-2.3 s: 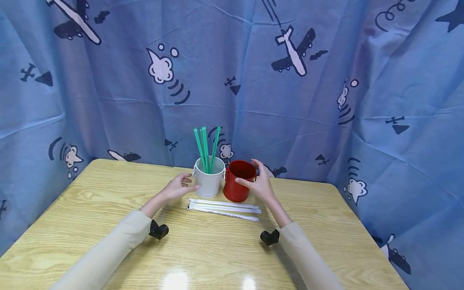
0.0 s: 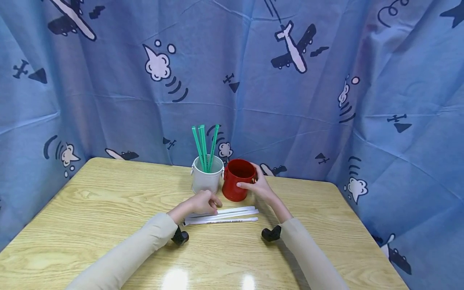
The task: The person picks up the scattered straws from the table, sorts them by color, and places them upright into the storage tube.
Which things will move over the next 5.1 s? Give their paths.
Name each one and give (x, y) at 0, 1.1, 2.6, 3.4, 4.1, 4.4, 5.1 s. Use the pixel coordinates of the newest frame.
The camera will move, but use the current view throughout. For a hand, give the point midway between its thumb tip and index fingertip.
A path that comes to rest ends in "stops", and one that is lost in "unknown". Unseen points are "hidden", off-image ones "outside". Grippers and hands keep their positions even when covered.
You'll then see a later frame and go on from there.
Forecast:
white paper-wrapped straw: (220, 211) (212, 191) (233, 130) (236, 144) (246, 160) stops
left hand: (226, 209) (216, 193) (241, 136) (243, 149) (241, 158) (238, 163) (240, 194)

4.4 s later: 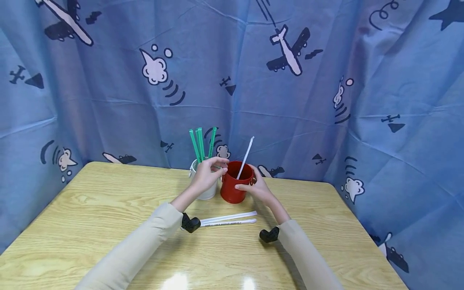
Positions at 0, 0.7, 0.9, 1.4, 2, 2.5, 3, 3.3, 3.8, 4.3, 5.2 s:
white wrapped straw with printed text: (220, 223) (220, 223) (220, 223) (220, 223) (219, 220) (218, 217) (220, 195) (224, 180) (231, 158) (236, 140) (241, 148)
left hand: (236, 165) (238, 196) (237, 205) (234, 218) (230, 219) (227, 216) (229, 195) (234, 180) (239, 157) (244, 140) (249, 146)

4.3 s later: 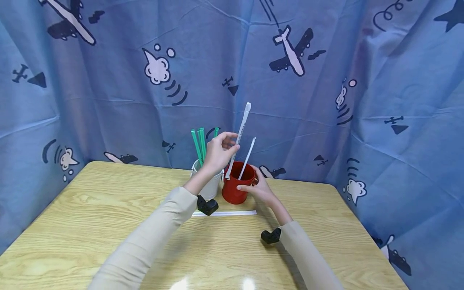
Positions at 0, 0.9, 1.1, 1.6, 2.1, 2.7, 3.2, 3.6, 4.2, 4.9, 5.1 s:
white wrapped straw with printed text: (239, 141) (243, 148) (244, 153) (243, 161) stops
white paper-wrapped straw: (220, 213) (220, 213) (220, 213) (220, 213) (220, 213) (220, 213) (220, 213) (223, 215) (224, 216) (230, 196) (232, 189)
left hand: (246, 140) (251, 147) (251, 153) (248, 157) (246, 167) (239, 200) (232, 210) (231, 214) (230, 216) (236, 198) (238, 190)

